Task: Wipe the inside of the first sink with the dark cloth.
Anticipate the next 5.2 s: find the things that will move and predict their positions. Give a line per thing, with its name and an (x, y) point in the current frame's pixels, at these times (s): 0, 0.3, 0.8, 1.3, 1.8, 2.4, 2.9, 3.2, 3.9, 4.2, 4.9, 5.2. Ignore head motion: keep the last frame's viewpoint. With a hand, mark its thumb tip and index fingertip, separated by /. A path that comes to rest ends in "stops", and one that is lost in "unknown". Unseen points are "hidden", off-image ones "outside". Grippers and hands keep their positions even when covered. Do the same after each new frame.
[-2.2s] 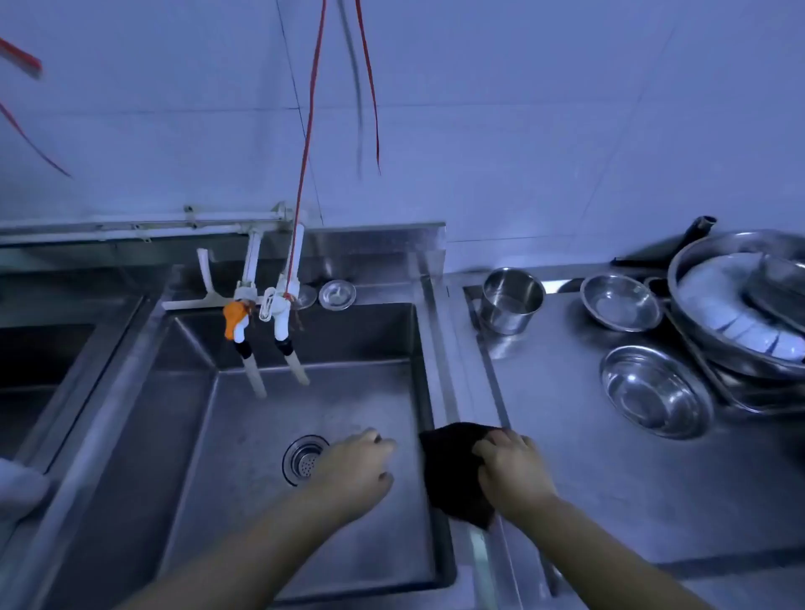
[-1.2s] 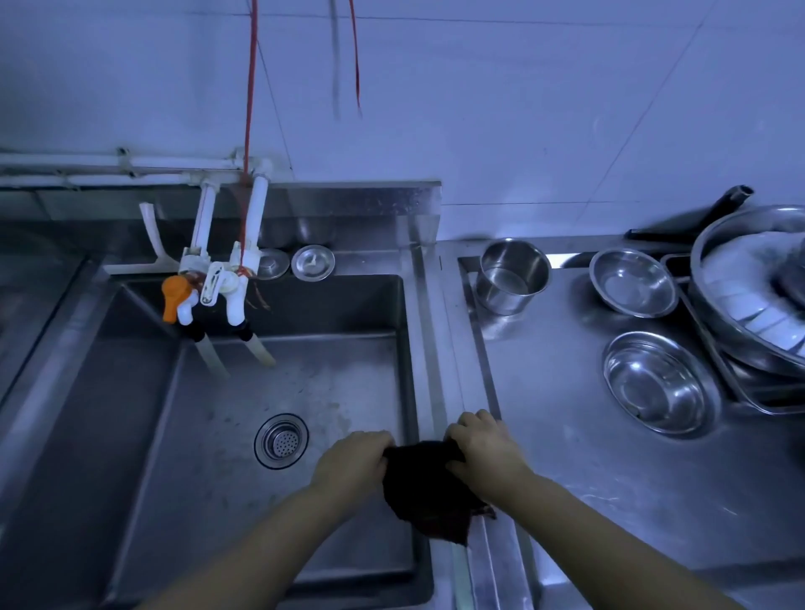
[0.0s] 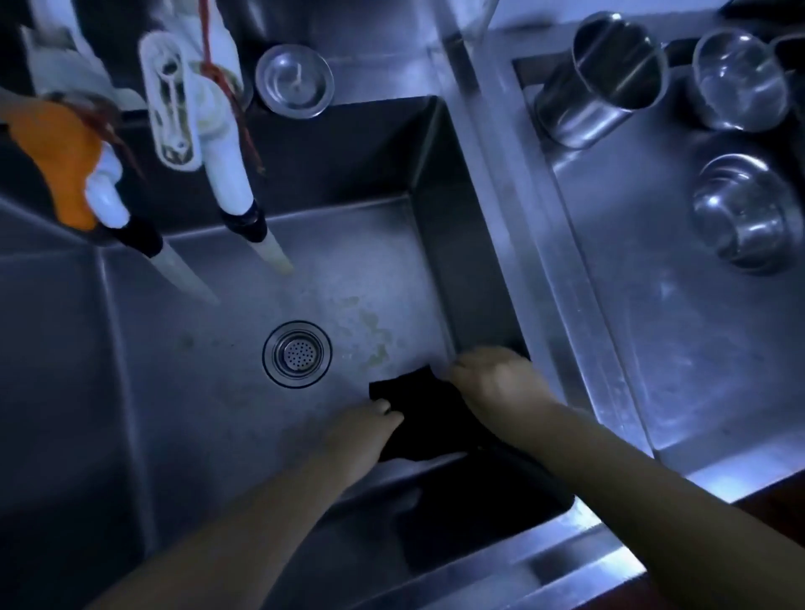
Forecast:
dark brown cloth: (425, 415) (421, 403) (403, 328) (392, 296) (396, 305) (370, 242) (394, 358) (400, 395) (389, 405) (372, 387) (341, 448) (255, 412)
left hand: (380, 430)/(399, 416) (434, 443)/(458, 428) (432, 358)/(446, 328) (425, 325)/(431, 294) (423, 330)/(437, 300) (398, 247)/(398, 217) (416, 393)/(419, 369) (413, 428)/(432, 397) (287, 508)/(290, 463) (290, 482)/(286, 440) outside/(120, 580) outside
right hand: (467, 387)/(453, 386) (490, 290)/(469, 283) (485, 256)/(470, 262) (481, 253)/(468, 262) (480, 254)/(471, 264) (486, 251)/(474, 264) (495, 258)/(475, 266) (495, 254)/(472, 256) (409, 430)/(375, 421) (392, 424)/(364, 404) (342, 494)/(313, 476) (253, 447)/(219, 424)

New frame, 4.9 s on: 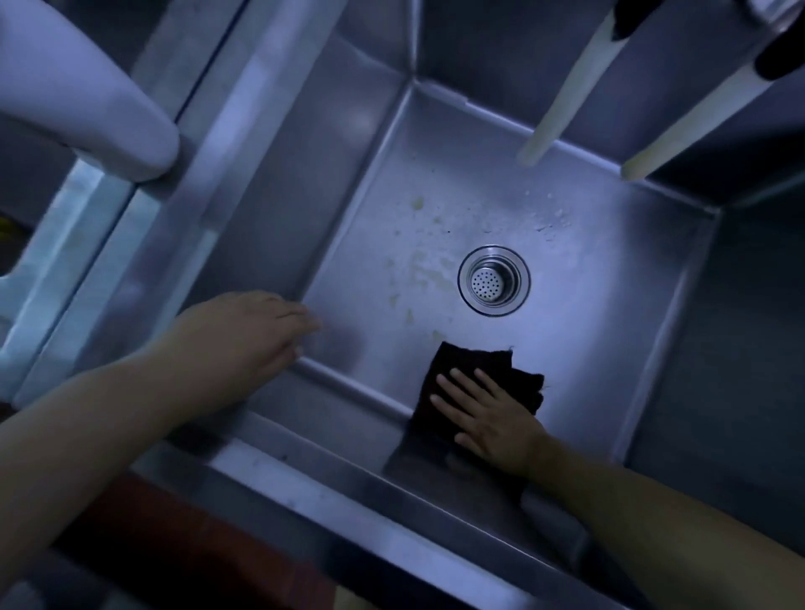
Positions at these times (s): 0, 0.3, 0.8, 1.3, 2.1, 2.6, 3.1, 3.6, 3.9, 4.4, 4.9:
dark brown cloth: (481, 392) (435, 302) (411, 362) (362, 267) (358, 296) (436, 257) (423, 355) (396, 251) (413, 171) (500, 200) (441, 186)
left hand: (294, 350)/(301, 333) (272, 349)/(281, 350) (265, 332)/(261, 346) (265, 337)/(247, 351) (266, 335)/(250, 350) (266, 337)/(251, 352) (267, 335)/(277, 321) (329, 86)/(336, 90) (345, 89)/(342, 83) (336, 84)/(339, 82) (338, 90)/(344, 81)
right hand: (454, 431)/(437, 394) (411, 329)/(402, 289) (386, 398)/(365, 371) (339, 302)/(319, 266) (337, 335)/(313, 305) (402, 283)/(405, 247) (403, 413)/(390, 363) (365, 270)/(368, 226) (375, 179)/(387, 139) (463, 203)/(488, 172) (401, 190)/(424, 157)

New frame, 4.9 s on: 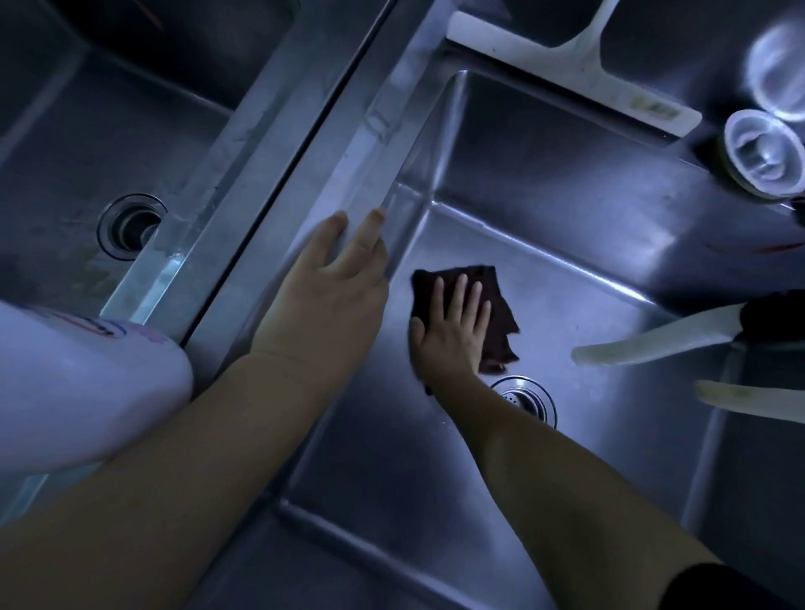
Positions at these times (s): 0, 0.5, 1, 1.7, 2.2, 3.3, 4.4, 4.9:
dark brown cloth: (462, 317) (469, 255) (603, 346) (542, 496) (474, 366) (609, 461) (675, 377) (556, 438)
left hand: (377, 293)/(377, 262) (376, 287)/(379, 248) (423, 342)/(424, 306) (409, 423)/(422, 382) (417, 410)/(421, 369) (454, 448)/(478, 388) stops
right hand: (418, 320)/(442, 284) (432, 262)/(445, 224) (561, 338)/(584, 304) (487, 507)/(501, 457) (445, 385)/(447, 341) (558, 466)/(578, 423) (635, 356)/(664, 326) (511, 439)/(531, 413)

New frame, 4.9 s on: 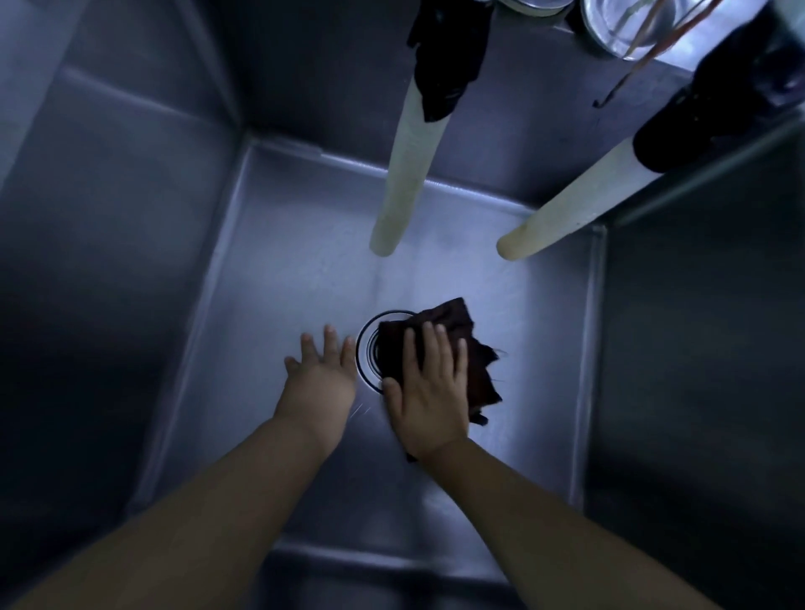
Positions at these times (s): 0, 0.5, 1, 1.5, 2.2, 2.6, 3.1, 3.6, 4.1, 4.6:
dark brown cloth: (438, 362) (436, 370) (432, 360) (438, 359) (506, 370) (521, 287) (304, 196) (435, 208) (540, 331) (478, 426)
left hand: (330, 399)/(344, 330) (335, 405)/(372, 334) (343, 386)/(374, 342) (338, 394)/(375, 343) (335, 395)/(369, 325) (333, 394)/(363, 326) (345, 363)/(361, 322) (336, 386)/(365, 324) (336, 396)/(368, 328) (286, 427)/(293, 368)
right hand: (389, 375)/(412, 344) (377, 367)/(386, 369) (381, 380)/(383, 351) (381, 373)/(389, 365) (464, 383)/(471, 337) (472, 280)/(493, 244) (266, 224)/(261, 181) (422, 235)/(418, 198) (496, 341)/(510, 299) (434, 447)/(435, 396)

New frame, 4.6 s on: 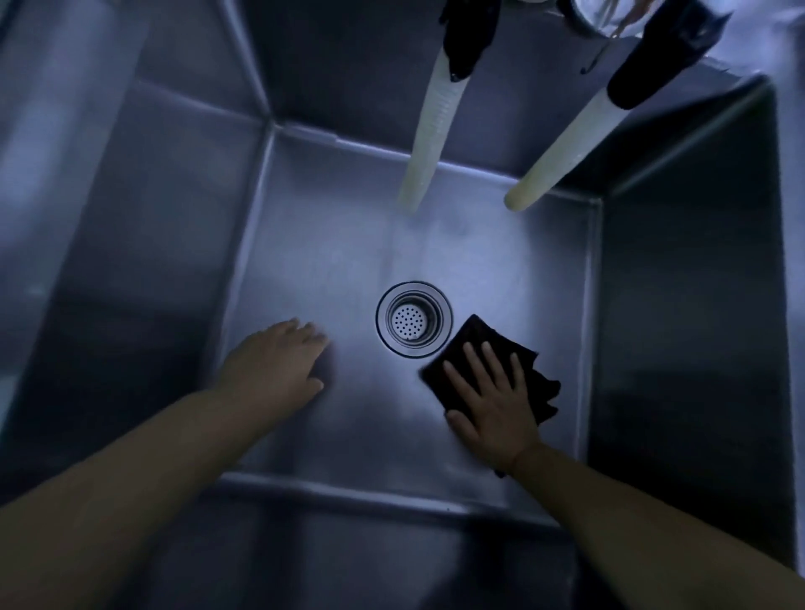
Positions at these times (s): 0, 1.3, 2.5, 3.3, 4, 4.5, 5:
dark brown cloth: (491, 380) (419, 434) (559, 279) (452, 443) (286, 304) (263, 428) (420, 442)
left hand: (322, 377)/(325, 328) (290, 412)/(300, 377) (394, 393)/(404, 352) (121, 493)/(152, 441) (107, 469)/(84, 483) (109, 460)/(74, 480) (182, 473)/(167, 482)
right hand: (451, 399)/(450, 356) (408, 486)/(377, 453) (522, 294)/(538, 253) (438, 495)/(410, 459) (240, 346)/(235, 298) (245, 477)/(205, 457) (415, 495)/(381, 468)

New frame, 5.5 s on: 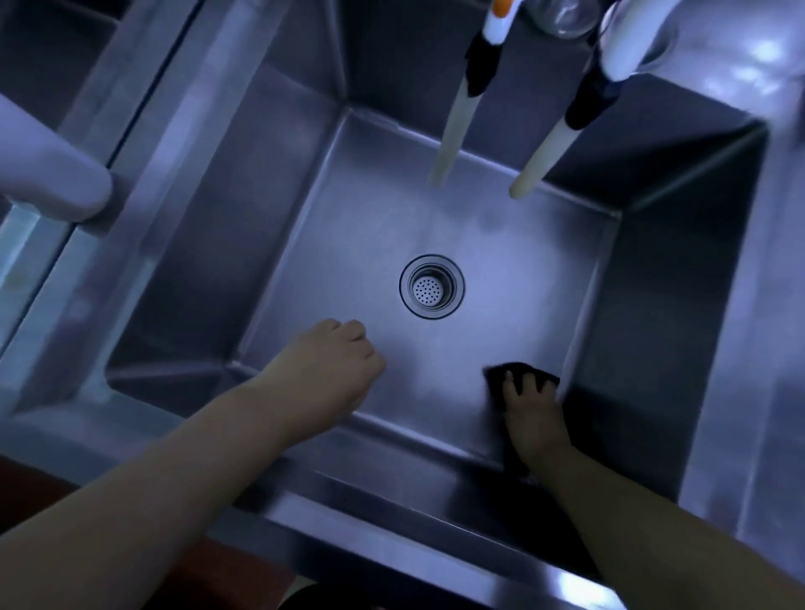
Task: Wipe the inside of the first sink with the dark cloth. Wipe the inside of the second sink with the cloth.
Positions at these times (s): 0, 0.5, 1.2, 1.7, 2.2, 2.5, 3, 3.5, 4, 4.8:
dark brown cloth: (522, 384) (439, 402) outside hidden outside outside outside outside outside (42, 42)
left hand: (348, 387)/(354, 381) (329, 445)/(352, 406) outside unknown
right hand: (518, 412)/(511, 374) (443, 406)/(430, 378) outside outside outside outside outside outside outside (9, 39)/(46, 19)

